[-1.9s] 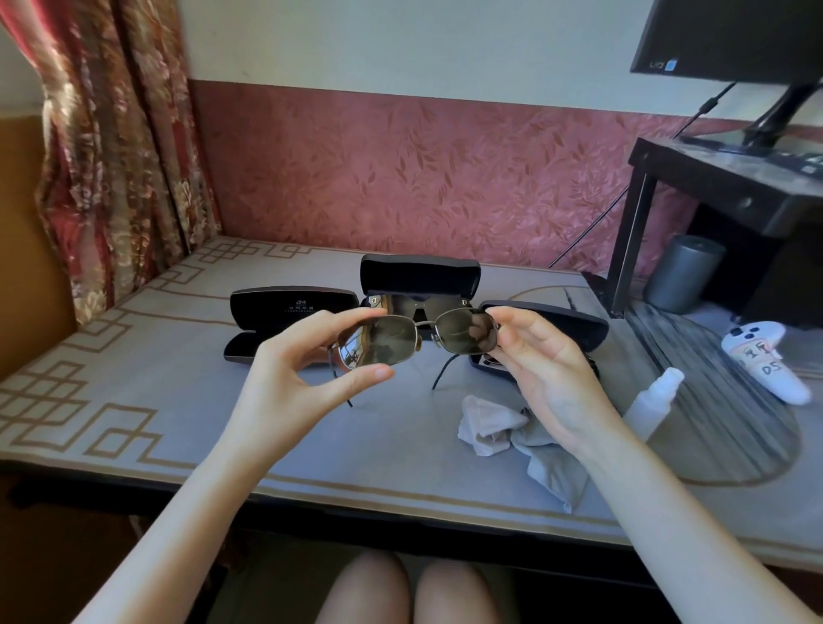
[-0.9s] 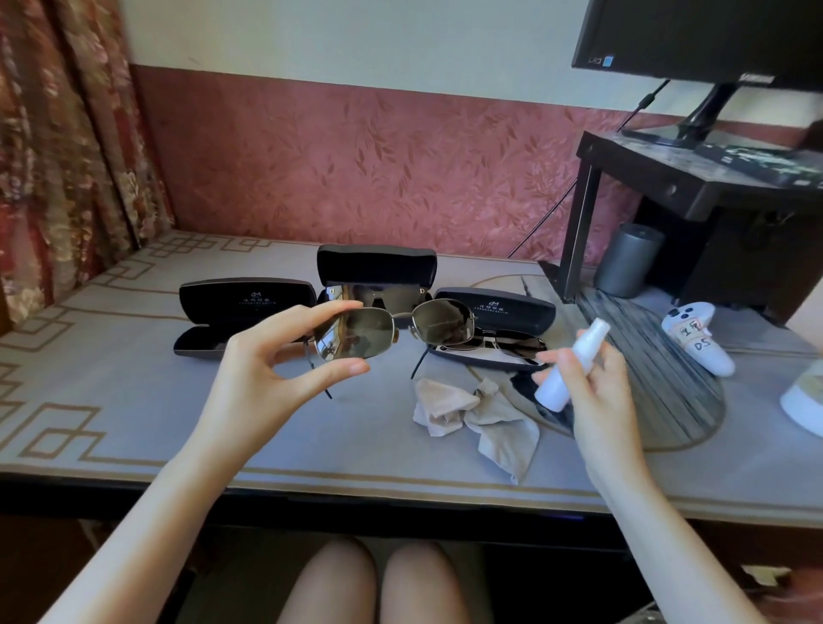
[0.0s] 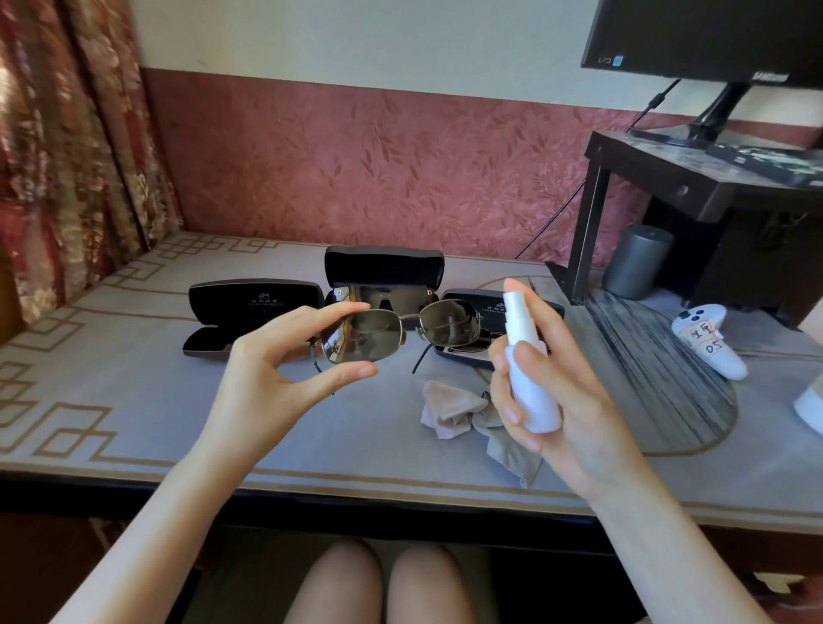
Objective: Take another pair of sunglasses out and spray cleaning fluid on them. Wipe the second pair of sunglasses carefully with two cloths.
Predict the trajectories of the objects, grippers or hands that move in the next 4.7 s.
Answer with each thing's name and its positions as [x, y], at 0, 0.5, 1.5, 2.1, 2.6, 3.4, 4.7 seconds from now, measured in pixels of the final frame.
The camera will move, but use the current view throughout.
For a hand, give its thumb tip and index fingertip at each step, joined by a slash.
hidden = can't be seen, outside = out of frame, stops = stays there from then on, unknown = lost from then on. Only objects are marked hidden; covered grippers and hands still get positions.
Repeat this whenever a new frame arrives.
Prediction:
metal-framed dark sunglasses: [404, 328] [407, 330] [398, 336] [405, 335] [407, 335] [389, 325] [378, 325]
small white spray bottle: [529, 365] [506, 358] [420, 375] [460, 365] [492, 367] [588, 391] [563, 390]
grey cleaning cloth: [512, 449] [512, 449] [512, 449] [512, 449] [512, 449] [512, 449] [493, 396]
left hand: [373, 368]/[370, 302] [379, 369]/[373, 304] [388, 371]/[378, 306] [379, 370]/[371, 305] [380, 370]/[372, 305] [369, 363]/[353, 303] [361, 367]/[345, 304]
right hand: [504, 348]/[501, 281] [478, 366]/[473, 306] [405, 396]/[379, 318] [444, 377]/[425, 307] [478, 384]/[454, 333] [569, 390]/[594, 329] [533, 365]/[526, 375]

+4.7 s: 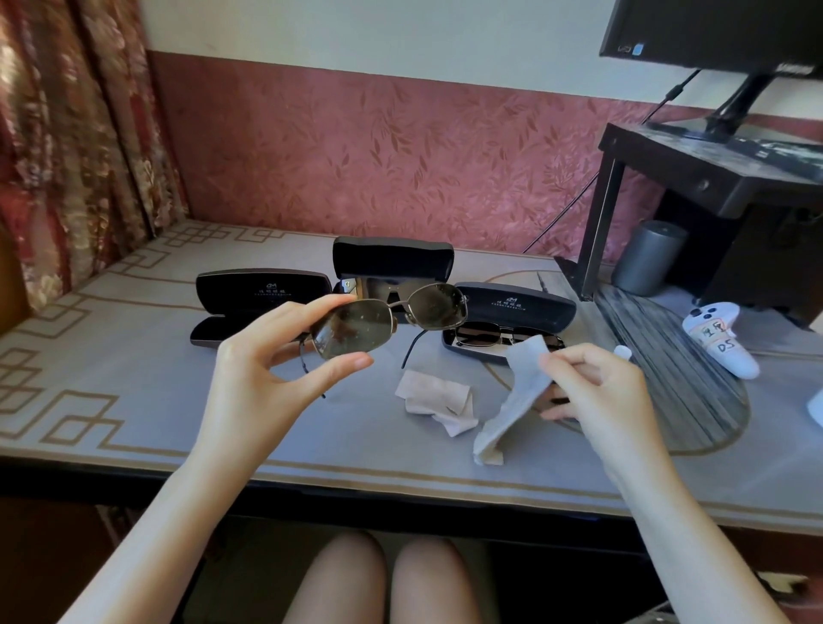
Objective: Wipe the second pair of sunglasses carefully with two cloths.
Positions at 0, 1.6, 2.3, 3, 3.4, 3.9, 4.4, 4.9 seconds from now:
metal-framed dark sunglasses: [392, 318] [411, 322] [385, 308] [380, 311] [378, 316] [376, 318] [387, 320] [396, 327]
grey cleaning cloth: [517, 392] [388, 396] [369, 350] [369, 358] [366, 360] [373, 372] [373, 365] [370, 384]
left hand: [374, 360]/[358, 295] [402, 379]/[392, 310] [356, 351]/[377, 340] [369, 340]/[405, 330] [379, 348]/[384, 333] [381, 320]/[375, 361] [366, 320]/[389, 345] [371, 337]/[389, 336]
right hand: [545, 360]/[538, 370] [404, 327]/[374, 329] [383, 348]/[364, 341] [378, 359]/[367, 358] [377, 363]/[359, 368] [376, 359]/[371, 372] [387, 346]/[364, 357] [399, 349]/[382, 368]

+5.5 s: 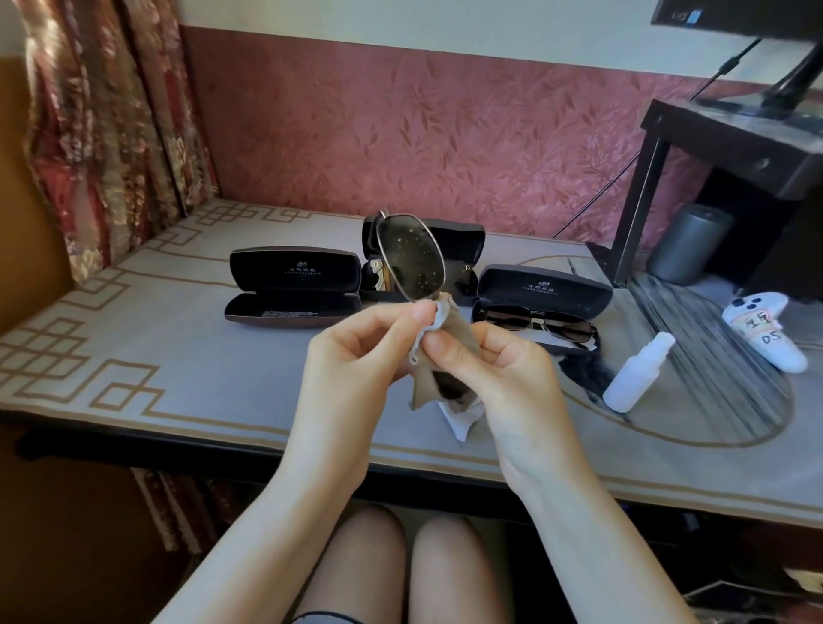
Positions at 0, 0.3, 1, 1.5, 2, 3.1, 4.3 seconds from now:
metal-framed dark sunglasses: [427, 301] [427, 304] [436, 312] [428, 309] [428, 306] [428, 306] [461, 338]
grey cleaning cloth: [440, 350] [440, 353] [452, 369] [443, 362] [461, 370] [463, 382] [486, 325]
left hand: [428, 313]/[446, 315] [420, 310]/[439, 310] [436, 315]/[450, 312] [422, 308]/[442, 309] [423, 302]/[444, 307] [415, 295]/[440, 306] [441, 342]/[413, 312]
right hand: [426, 337]/[426, 357] [457, 318]/[425, 349] [421, 381]/[424, 353] [411, 379]/[414, 345] [435, 400]/[431, 346] [438, 394]/[436, 356] [475, 316]/[458, 302]

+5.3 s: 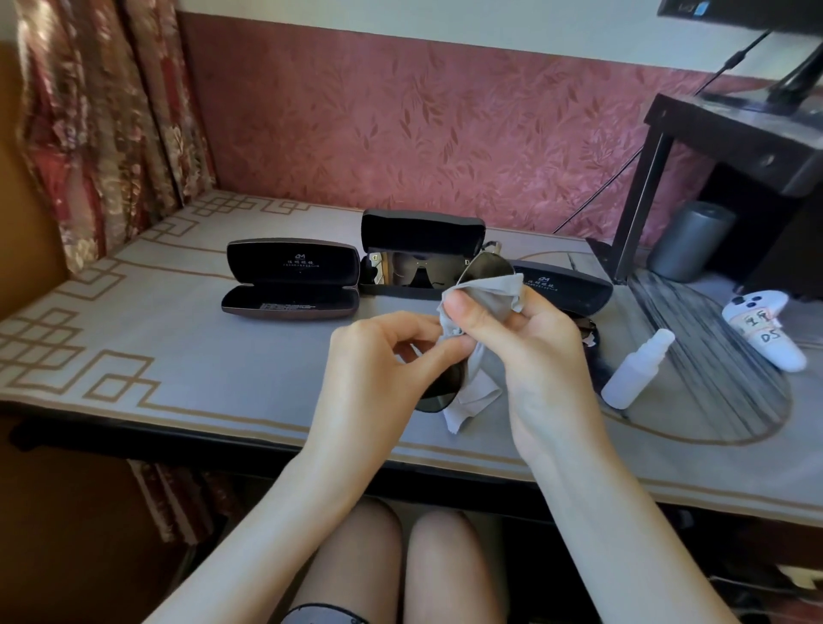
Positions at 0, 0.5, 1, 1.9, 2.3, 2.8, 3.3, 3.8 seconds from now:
grey cleaning cloth: [485, 309] [478, 330] [481, 317] [481, 321] [485, 324] stops
left hand: [468, 338]/[460, 347] [466, 339]/[459, 352] [473, 348]/[456, 368] [448, 320]/[428, 386] [460, 334]/[464, 344] [427, 321]/[443, 358] [439, 329]/[440, 317] [452, 341]/[463, 351]
right hand: [449, 300]/[456, 296] [467, 301]/[443, 295] [442, 313]/[452, 308] [460, 316]/[448, 308] [460, 325]/[443, 308] [490, 294]/[465, 301] [474, 306]/[456, 301] [465, 317]/[448, 310]

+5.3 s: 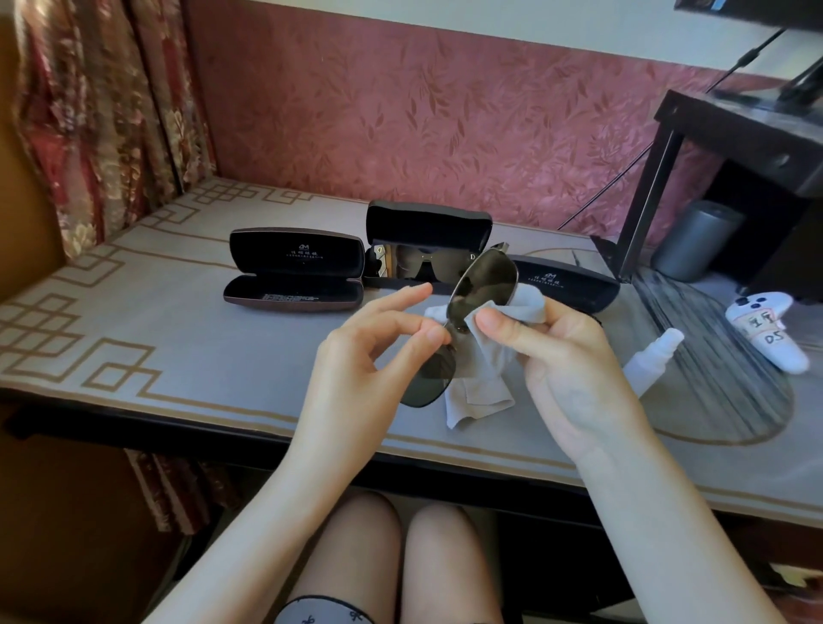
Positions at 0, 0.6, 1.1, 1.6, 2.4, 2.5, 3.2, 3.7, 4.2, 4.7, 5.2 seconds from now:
metal-framed dark sunglasses: [453, 328] [444, 321] [451, 321] [442, 318] [435, 310] [429, 305] [434, 314] [436, 318] [447, 303] stops
grey cleaning cloth: [492, 327] [483, 312] [490, 291] [468, 301] [529, 310] [549, 279] [470, 304] [466, 338] [481, 338] [520, 334] [471, 326]
left hand: [445, 330]/[456, 342] [430, 326]/[443, 335] [438, 325]/[450, 334] [427, 321]/[440, 325] [418, 304]/[433, 319] [411, 298]/[429, 320] [421, 294]/[418, 311] [434, 298]/[431, 318] [446, 351]/[456, 281] [425, 335]/[442, 279] [432, 321]/[448, 272]
right hand: [485, 323]/[471, 306] [467, 286]/[453, 286] [490, 252]/[467, 256] [446, 292]/[435, 281] [543, 269]/[531, 269] [565, 235]/[558, 235] [474, 296]/[440, 290] [460, 317]/[445, 313] [459, 311]/[458, 314] [515, 321]/[504, 323] [453, 288]/[455, 305]

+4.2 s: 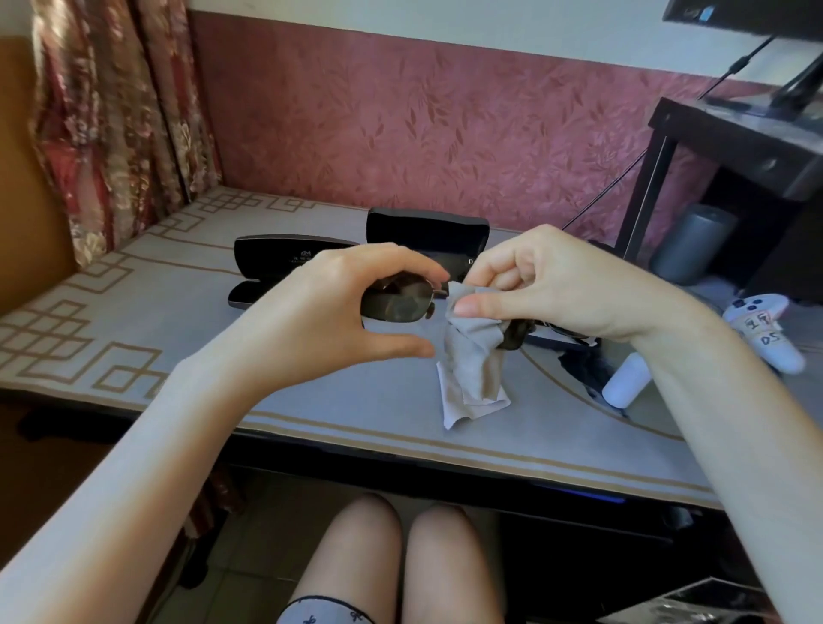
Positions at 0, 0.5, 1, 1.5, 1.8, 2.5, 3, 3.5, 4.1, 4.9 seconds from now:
metal-framed dark sunglasses: [440, 305] [439, 309] [438, 304] [427, 290] [433, 294] [437, 308] [445, 316] [433, 300] [440, 311] [423, 297]
grey cleaning cloth: [473, 338] [511, 334] [464, 326] [501, 310] [508, 327] [466, 329] [475, 332] [499, 314] [478, 326] [510, 310]
left hand: [439, 351]/[449, 284] [420, 336]/[436, 282] [425, 322]/[441, 275] [411, 318]/[421, 272] [426, 322]/[429, 275] [429, 327]/[441, 280] [435, 339]/[450, 293] [420, 327]/[427, 279] [426, 332]/[437, 287] [416, 327]/[420, 279]
right hand: [451, 312]/[452, 315] [506, 322]/[496, 324] [445, 290]/[449, 306] [503, 295]/[489, 299] [504, 335]/[489, 302] [446, 304]/[447, 301] [452, 320]/[459, 314] [499, 300]/[486, 301] [449, 324]/[463, 306] [519, 308]/[484, 277]

